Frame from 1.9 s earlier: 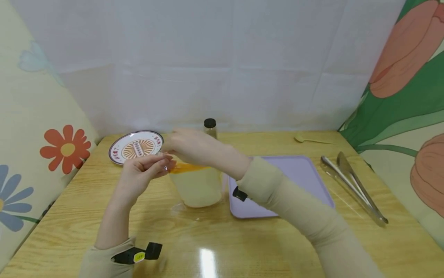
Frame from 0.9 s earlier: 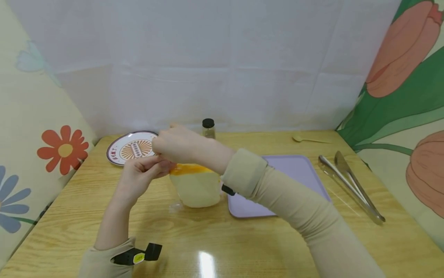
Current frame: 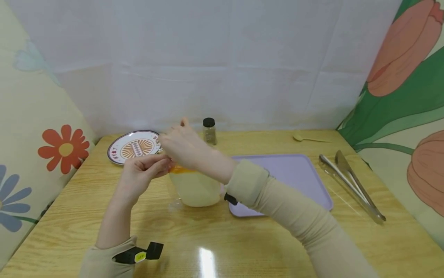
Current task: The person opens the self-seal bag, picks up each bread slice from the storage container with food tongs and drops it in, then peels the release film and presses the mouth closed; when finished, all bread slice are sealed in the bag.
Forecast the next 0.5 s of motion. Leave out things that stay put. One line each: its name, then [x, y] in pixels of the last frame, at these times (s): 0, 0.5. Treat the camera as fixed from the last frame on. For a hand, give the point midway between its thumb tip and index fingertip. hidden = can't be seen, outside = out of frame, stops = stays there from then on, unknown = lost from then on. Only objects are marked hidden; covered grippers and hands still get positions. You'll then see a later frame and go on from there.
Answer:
right hand: [157, 146] [188, 119]

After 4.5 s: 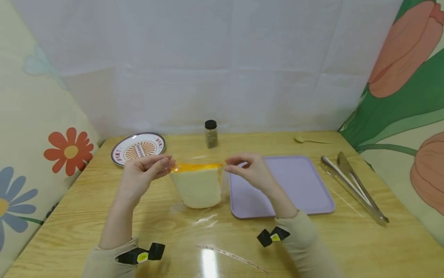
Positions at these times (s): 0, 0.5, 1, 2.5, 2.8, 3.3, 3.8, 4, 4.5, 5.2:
right hand: [212, 164] [214, 160] [219, 154] [220, 155] [223, 156] [225, 160] [221, 159] stops

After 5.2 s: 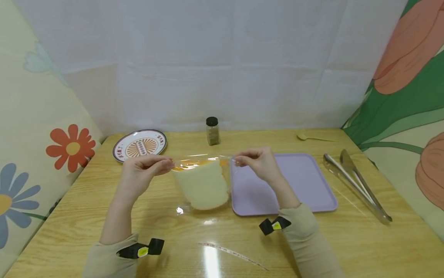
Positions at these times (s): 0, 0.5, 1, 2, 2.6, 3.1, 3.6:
clear self-seal bag with bread slices: [203, 184] [202, 186] [204, 186] [203, 187] [200, 185] [194, 189] [195, 189]
right hand: [222, 157] [220, 157] [174, 163] [197, 167] [217, 159] [209, 160] unknown

